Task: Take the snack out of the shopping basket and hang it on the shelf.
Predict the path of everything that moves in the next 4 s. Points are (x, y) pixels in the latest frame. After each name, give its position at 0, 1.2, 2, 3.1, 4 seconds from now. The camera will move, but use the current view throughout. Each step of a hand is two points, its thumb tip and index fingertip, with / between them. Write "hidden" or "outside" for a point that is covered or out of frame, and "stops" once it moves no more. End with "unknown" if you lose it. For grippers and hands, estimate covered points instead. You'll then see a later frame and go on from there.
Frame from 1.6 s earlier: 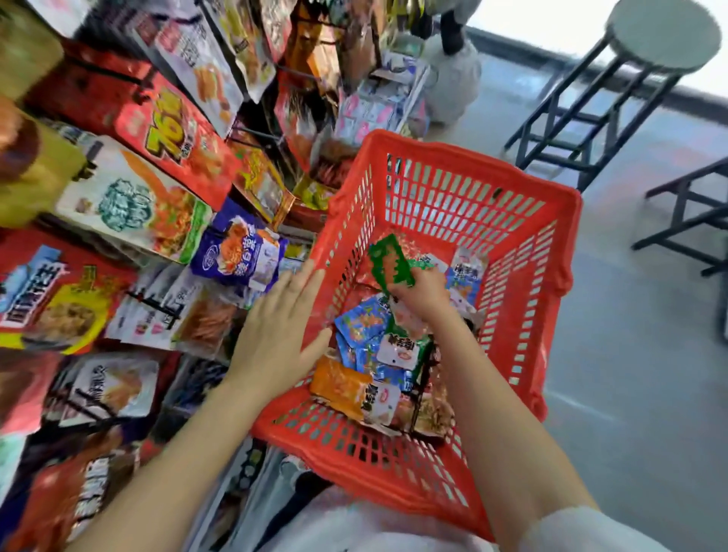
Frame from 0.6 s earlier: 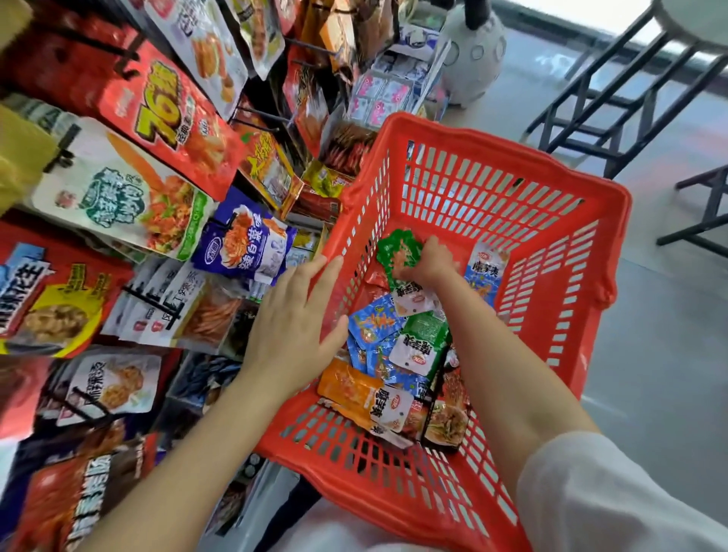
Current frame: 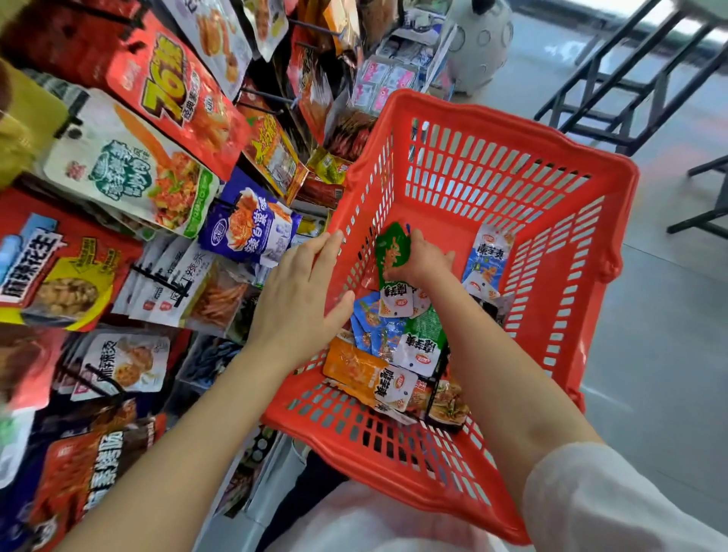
green konjac snack packet: (395, 269) (142, 319) outside hidden hidden
left hand: (348, 289)/(333, 230) (91, 291)/(137, 250) unknown
right hand: (382, 271)/(416, 231) (86, 361)/(54, 225) unknown

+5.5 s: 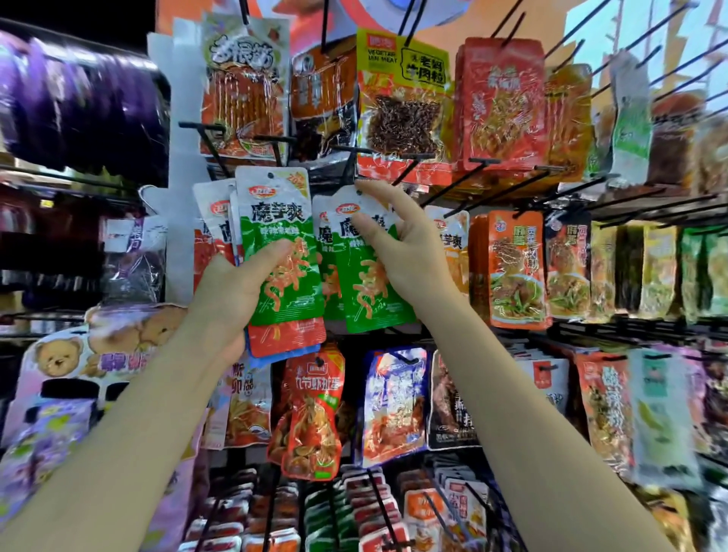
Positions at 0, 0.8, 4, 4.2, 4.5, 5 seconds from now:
green konjac snack packet: (366, 262) (347, 258) hidden hidden hidden hidden
green konjac snack packet: (281, 246) (295, 246) (347, 236) stops
red konjac snack packet: (287, 335) (278, 337) (200, 253) (180, 256) stops
blue konjac snack packet: (279, 355) (277, 357) (136, 253) (140, 247) (228, 237) (271, 242)
red konjac snack packet: hidden hidden (82, 206) (90, 202) (165, 241) (185, 241)
left hand: (289, 246)/(277, 252) (307, 255)/(301, 253) (148, 217)/(158, 214) (151, 211)/(162, 208) (169, 211)/(188, 216) (186, 213)/(191, 212)
right hand: (356, 214)/(359, 181) (364, 207)/(359, 212) (223, 207)/(226, 197) (194, 202)/(207, 214) (246, 214)/(261, 202) (286, 204)/(277, 173)

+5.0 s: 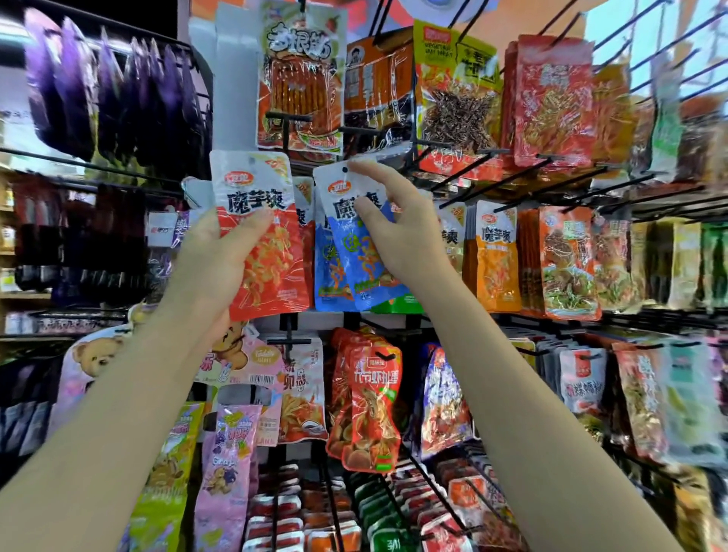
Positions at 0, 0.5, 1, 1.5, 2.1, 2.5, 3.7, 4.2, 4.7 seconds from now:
blue konjac snack packet: (358, 236) (358, 245) (340, 270) (340, 270) (340, 270) (340, 270) (340, 270) (340, 270) hidden
red konjac snack packet: (262, 234) (273, 237) (305, 246) (291, 242) (291, 239) (289, 230) (289, 243) (289, 243) hidden
left hand: (268, 205)/(270, 205) (281, 210)/(279, 207) (317, 234)/(312, 235) (292, 233)/(288, 235) (285, 233)/(284, 235) (282, 219)/(278, 221) (292, 263)/(286, 213) unknown
right hand: (362, 198)/(352, 165) (362, 215)/(352, 188) (313, 208)/(333, 189) (283, 177)/(300, 194) (280, 170)/(287, 163) (277, 158)/(287, 164) (314, 255)/(311, 207) unknown

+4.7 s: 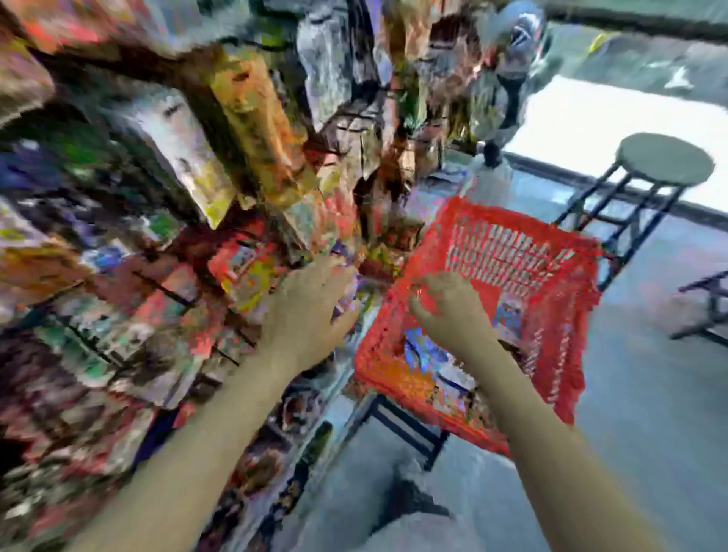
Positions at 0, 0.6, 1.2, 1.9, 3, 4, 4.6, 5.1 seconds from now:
green konjac snack packet: hidden (469, 341) (469, 341) (449, 344) (453, 293) (441, 304) (427, 353) (438, 326)
black noodle-picture snack packet: hidden hidden hidden hidden (441, 334) (461, 356) (470, 389) (478, 369)
bunch of green and blue snack packets: hidden hidden hidden hidden hidden (482, 357) (449, 357) (423, 357)
left hand: (355, 301)/(346, 273) (409, 320)/(391, 280) (411, 324)/(395, 280) (409, 323)/(395, 279) (406, 324)/(394, 281) (409, 322)/(395, 279) (411, 337)/(390, 293) (412, 336)/(391, 292)
right hand: (414, 296)/(420, 290) (427, 333)/(456, 317) (447, 319)/(453, 302) (435, 347)/(474, 329) (446, 295)/(454, 293) (445, 333)/(438, 321) (437, 379)/(447, 352) (445, 353)/(444, 336)

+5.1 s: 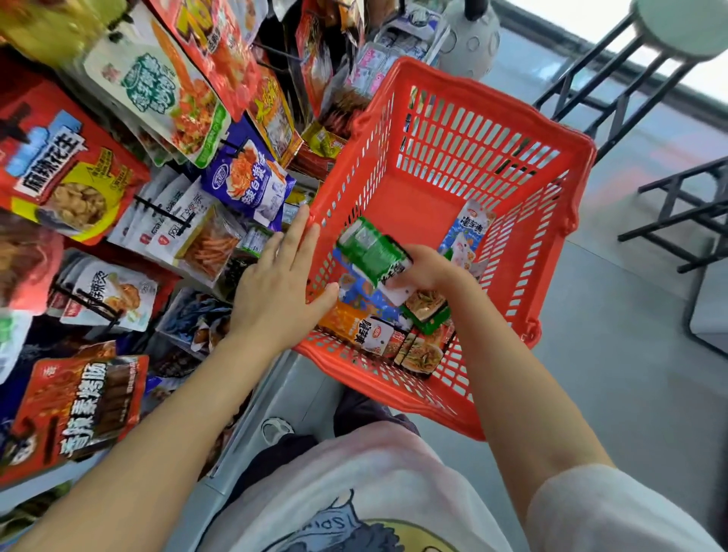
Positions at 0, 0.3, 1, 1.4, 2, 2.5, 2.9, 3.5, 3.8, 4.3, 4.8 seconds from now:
green konjac snack packet: (377, 261) (438, 185) (531, 173) (422, 184) (399, 145) (465, 213) (451, 229) (450, 203) (454, 269) (449, 212) (457, 188)
black noodle-picture snack packet: (424, 304) (435, 268) (471, 262) (406, 295) (417, 245) (416, 190) (411, 304) (445, 250) (462, 223) (490, 178) (447, 115)
bunch of green and blue snack packets: (362, 290) (398, 223) (450, 208) (407, 102) (330, 93) (453, 129) (433, 143) (385, 144) (493, 298) (382, 278) (434, 283)
left hand: (338, 279)/(311, 217) (352, 256)/(327, 211) (376, 205)/(385, 194) (416, 197)/(419, 189) (403, 166)/(431, 171) (467, 233)/(415, 216) (471, 229)/(441, 215) (417, 170)/(355, 129) (415, 276)/(426, 216) (448, 238)/(404, 214) (454, 218)/(435, 202)
right hand: (388, 287)/(389, 264) (415, 224)/(420, 202) (482, 195)/(484, 191) (388, 217)/(432, 155) (458, 208)/(420, 222) (505, 142)/(498, 126) (453, 156)/(453, 137) (417, 225)/(420, 186) (431, 279)/(412, 246) (465, 186)/(474, 173) (437, 137)/(447, 130)

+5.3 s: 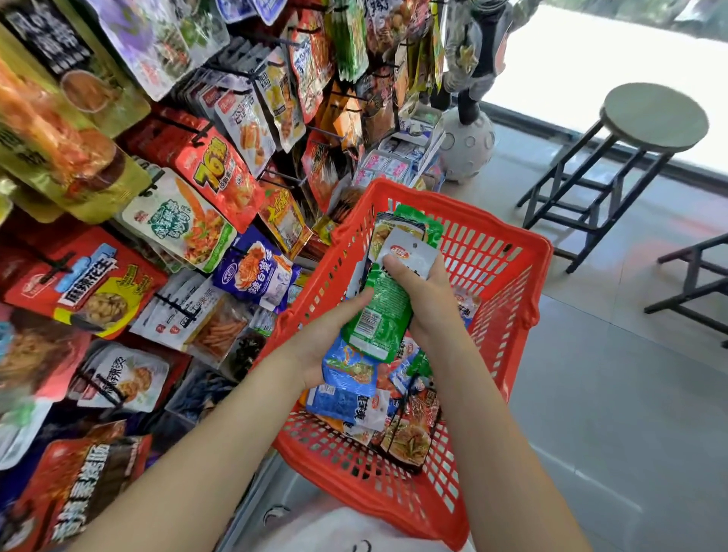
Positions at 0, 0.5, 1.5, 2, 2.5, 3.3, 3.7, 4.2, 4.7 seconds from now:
green konjac snack packet: (389, 296) (350, 291) hidden hidden hidden hidden hidden hidden hidden
black noodle-picture snack packet: (392, 234) (311, 223) hidden hidden hidden hidden hidden hidden hidden
bunch of green and blue snack packets: (350, 364) (319, 343) hidden hidden hidden hidden hidden hidden hidden
left hand: (377, 298)/(394, 306) (342, 251)/(379, 266) unknown
right hand: (378, 259)/(402, 241) (335, 244)/(361, 194) unknown

